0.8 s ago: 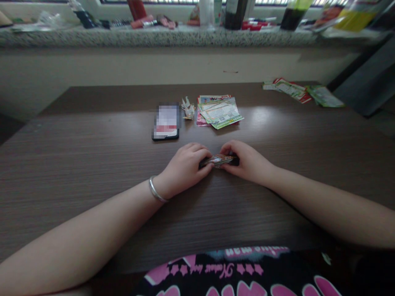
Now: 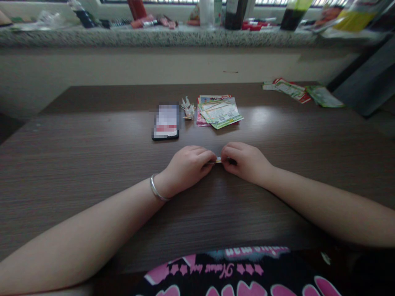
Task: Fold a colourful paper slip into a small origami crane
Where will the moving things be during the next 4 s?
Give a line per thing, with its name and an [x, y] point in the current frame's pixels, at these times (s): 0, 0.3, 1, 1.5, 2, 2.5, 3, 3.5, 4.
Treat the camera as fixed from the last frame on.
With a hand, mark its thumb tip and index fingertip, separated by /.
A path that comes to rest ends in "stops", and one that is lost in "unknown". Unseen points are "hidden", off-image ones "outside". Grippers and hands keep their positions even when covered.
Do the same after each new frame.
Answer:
left hand: [213, 164]/[214, 162] [215, 167]/[217, 164] [211, 174]/[218, 170] [213, 174]/[223, 167] [213, 174]/[221, 166] [213, 173]/[218, 169] [212, 173]/[218, 168] [211, 173]/[221, 165] [210, 172]/[222, 164]
right hand: [226, 161]/[224, 163] [222, 164]/[223, 166] [235, 166]/[232, 169] [236, 163]/[232, 164] [225, 167]/[227, 166] [224, 169]/[223, 166] [224, 164]/[223, 165] stops

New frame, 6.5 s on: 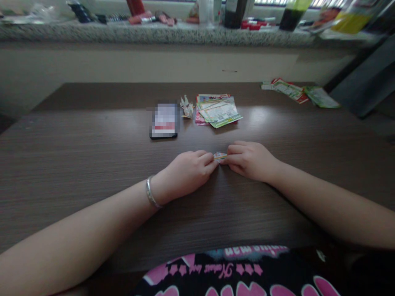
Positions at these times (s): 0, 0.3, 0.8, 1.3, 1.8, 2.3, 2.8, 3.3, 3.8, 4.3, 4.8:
small folded colourful paper slip: [220, 157] [220, 157] [221, 157] [220, 159] [220, 160] [220, 166] [218, 161] stops
left hand: [211, 171]/[217, 164] [211, 171]/[217, 166] [207, 171]/[214, 169] [206, 170]/[216, 166] [209, 172]/[214, 167] [205, 168]/[217, 163] [216, 171]/[218, 164] [212, 164]/[217, 161] [215, 164]/[212, 163] [216, 164]/[209, 165] [214, 162]/[208, 165]

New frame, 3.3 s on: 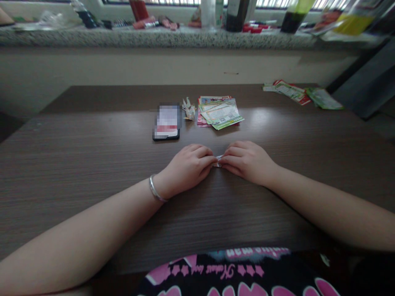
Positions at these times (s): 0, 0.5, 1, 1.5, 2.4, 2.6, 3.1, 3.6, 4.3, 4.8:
left hand: [213, 165]/[218, 162] [216, 165]/[213, 164] [217, 165]/[210, 166] [215, 163]/[210, 166] [211, 170]/[221, 163] stops
right hand: [223, 167]/[220, 163] [221, 167]/[223, 164] [221, 163]/[223, 163] [221, 162]/[223, 163] [224, 159]/[229, 161] [225, 160]/[230, 161] [228, 164]/[227, 163] [227, 164]/[229, 164] [228, 164]/[230, 165] [228, 165]/[224, 164]

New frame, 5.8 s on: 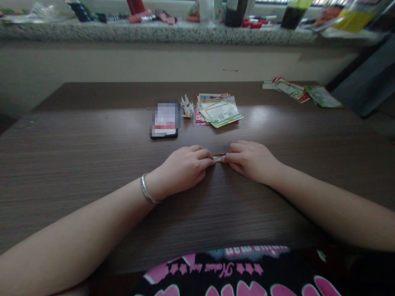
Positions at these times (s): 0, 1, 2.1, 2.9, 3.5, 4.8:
left hand: [207, 168]/[215, 164] [203, 169]/[213, 165] [207, 163]/[217, 153] [212, 163]/[213, 163] [214, 162]/[213, 161] [214, 164]/[211, 165]
right hand: [227, 161]/[225, 162] [232, 162]/[232, 164] [223, 163]/[222, 160] [222, 161]/[221, 161] [222, 160]/[222, 160] [220, 166]/[221, 163]

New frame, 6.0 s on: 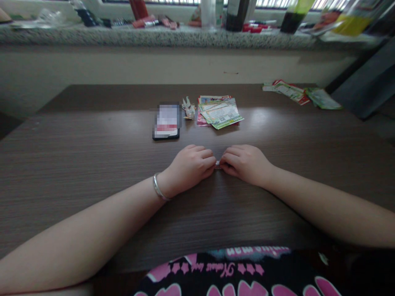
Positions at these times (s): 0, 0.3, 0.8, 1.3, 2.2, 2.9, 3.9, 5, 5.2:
left hand: [215, 166]/[209, 167] [214, 166]/[208, 166] [212, 166]/[206, 167] [212, 166]/[206, 168] [212, 162]/[211, 164] [216, 166]/[219, 164] [214, 169]/[217, 169] [214, 175]/[221, 168] [215, 176]/[222, 169]
right hand: [222, 165]/[224, 165] [223, 163]/[227, 165] [228, 162]/[230, 163] [230, 163]/[233, 164] [227, 170]/[225, 160] [225, 164]/[223, 163] [222, 166]/[221, 167] [228, 169]/[223, 167] [227, 168]/[224, 167]

